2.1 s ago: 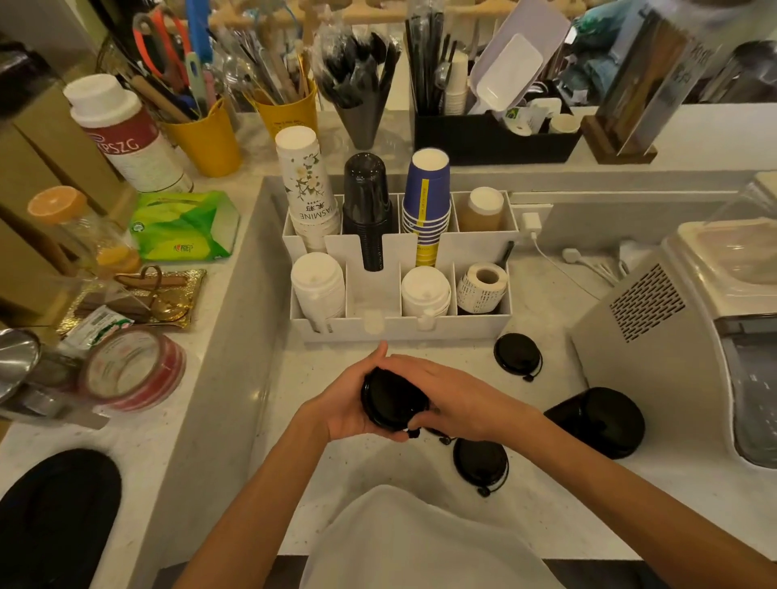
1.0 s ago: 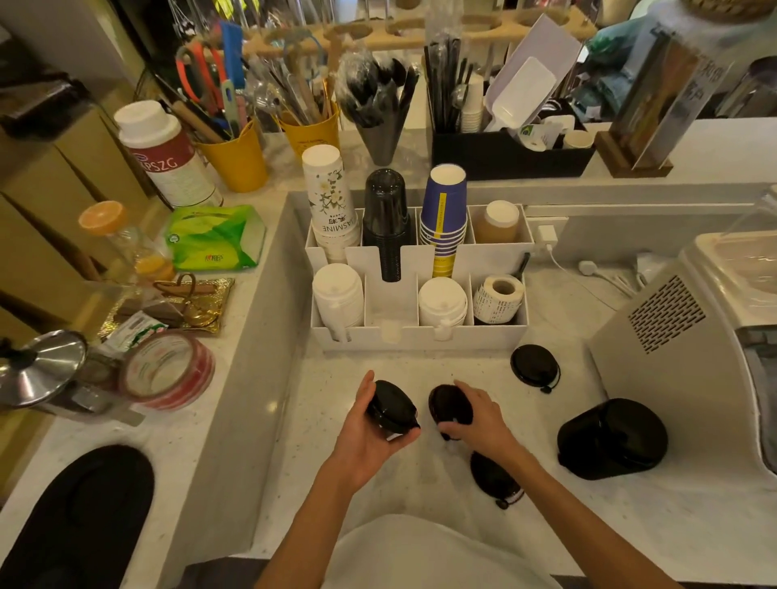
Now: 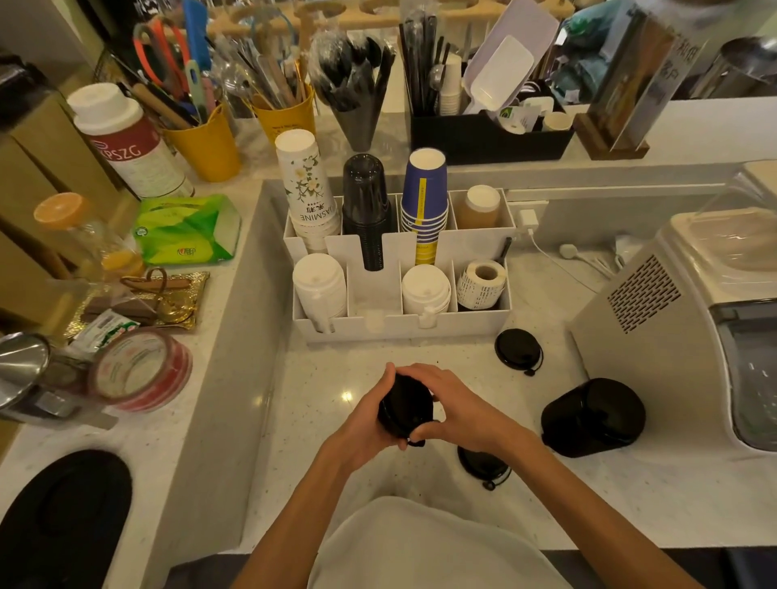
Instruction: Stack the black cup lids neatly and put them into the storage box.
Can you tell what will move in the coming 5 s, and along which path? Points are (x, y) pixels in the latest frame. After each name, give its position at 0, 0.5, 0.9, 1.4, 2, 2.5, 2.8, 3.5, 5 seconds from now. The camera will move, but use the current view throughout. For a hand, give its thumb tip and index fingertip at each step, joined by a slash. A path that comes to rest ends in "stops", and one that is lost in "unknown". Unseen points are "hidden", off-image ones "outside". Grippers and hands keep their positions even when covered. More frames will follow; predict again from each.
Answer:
small stack of black cup lids: (393, 410) (396, 412) (403, 412) (403, 411) (411, 406) (413, 400) (410, 399) (403, 395) (411, 402)
black cup lid: (483, 463) (476, 447) (463, 418) (418, 407) (423, 401) (418, 392) (414, 391) (408, 389) hidden
black cup lid: (517, 349) (517, 349) (517, 349) (517, 349) (517, 349) (517, 349) (513, 347) (457, 372) (414, 391)
left hand: (393, 367)/(423, 385) (390, 378)/(414, 398) (392, 375)/(409, 390) (391, 370)/(422, 378) (397, 360)/(433, 383) (410, 361)/(427, 385) (405, 361)/(421, 382) (389, 347)/(404, 369) (394, 357)/(428, 381)
right hand: (406, 432)/(397, 369) (456, 474)/(470, 419) (453, 430)/(470, 392) (407, 414)/(421, 373) (411, 420)/(417, 366) (477, 345)/(481, 339) (500, 350)/(534, 332) (447, 369)/(465, 363) (434, 383)/(427, 375)

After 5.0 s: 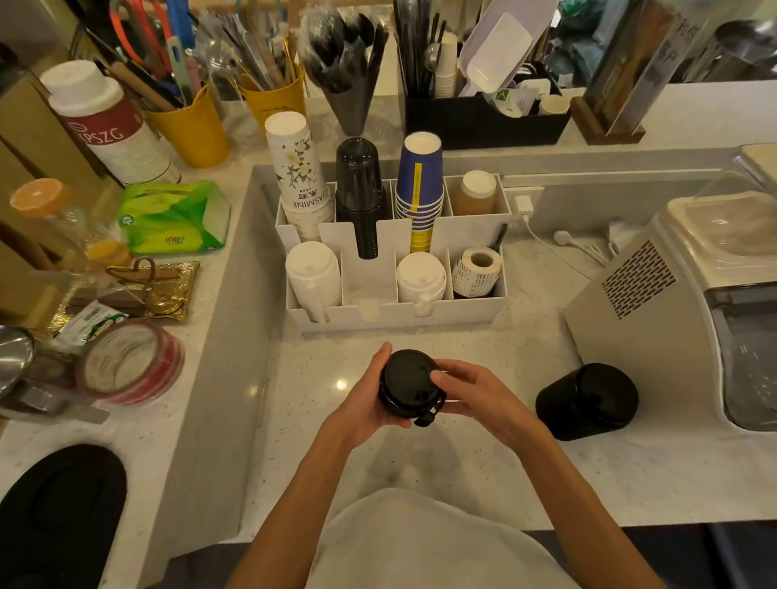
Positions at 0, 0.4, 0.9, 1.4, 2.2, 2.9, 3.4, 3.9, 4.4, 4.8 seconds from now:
small stack of black cup lids: (408, 390) (511, 384) (618, 398) hidden hidden hidden hidden hidden hidden hidden
black cup lid: (412, 379) (521, 378) (650, 396) (651, 396) (406, 373) (393, 373) (377, 344) (375, 351) (365, 358) (362, 372)
tall stack of black cup lids: (588, 401) (588, 401) (598, 416) (596, 412) (401, 393) (397, 391) (386, 366) (385, 373) (377, 380) (376, 391)
left hand: (390, 345)/(425, 369) (463, 373)/(464, 368) (625, 453)/(613, 355) (612, 432)/(604, 361) (381, 360)/(380, 345) (359, 351)/(373, 353) (357, 349)/(370, 345) (346, 331)/(359, 333) (338, 359)/(354, 363) (333, 369)/(342, 366)
right hand: (431, 371)/(424, 363) (530, 394)/(541, 375) (636, 410)/(635, 414) (628, 402)/(631, 396) (407, 356)/(408, 352) (422, 372)/(420, 370) (409, 342)/(411, 348) (409, 354)/(412, 354) (395, 358)/(406, 335) (393, 376)/(400, 378)

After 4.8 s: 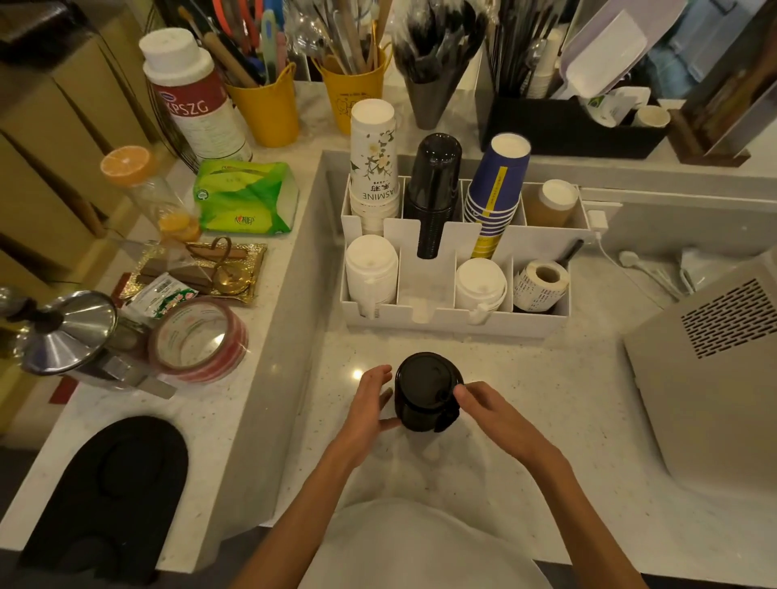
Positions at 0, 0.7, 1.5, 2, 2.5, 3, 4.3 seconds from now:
black cup lid: (427, 380) (424, 360) (435, 229) (438, 235) (433, 246) stops
tall stack of black cup lids: (426, 397) (423, 382) (428, 266) (435, 269) (432, 275) stops
left hand: (385, 369)/(391, 365) (403, 360)/(404, 351) (405, 223)/(419, 232) (413, 231)/(422, 244) (407, 244)/(412, 251) (408, 251)/(409, 258) (357, 260)/(333, 257)
right hand: (454, 386)/(451, 387) (442, 363)/(438, 354) (454, 241)/(447, 248) (455, 242)/(451, 253) (449, 251)/(447, 256) (448, 252)/(446, 261) (441, 262)/(470, 244)

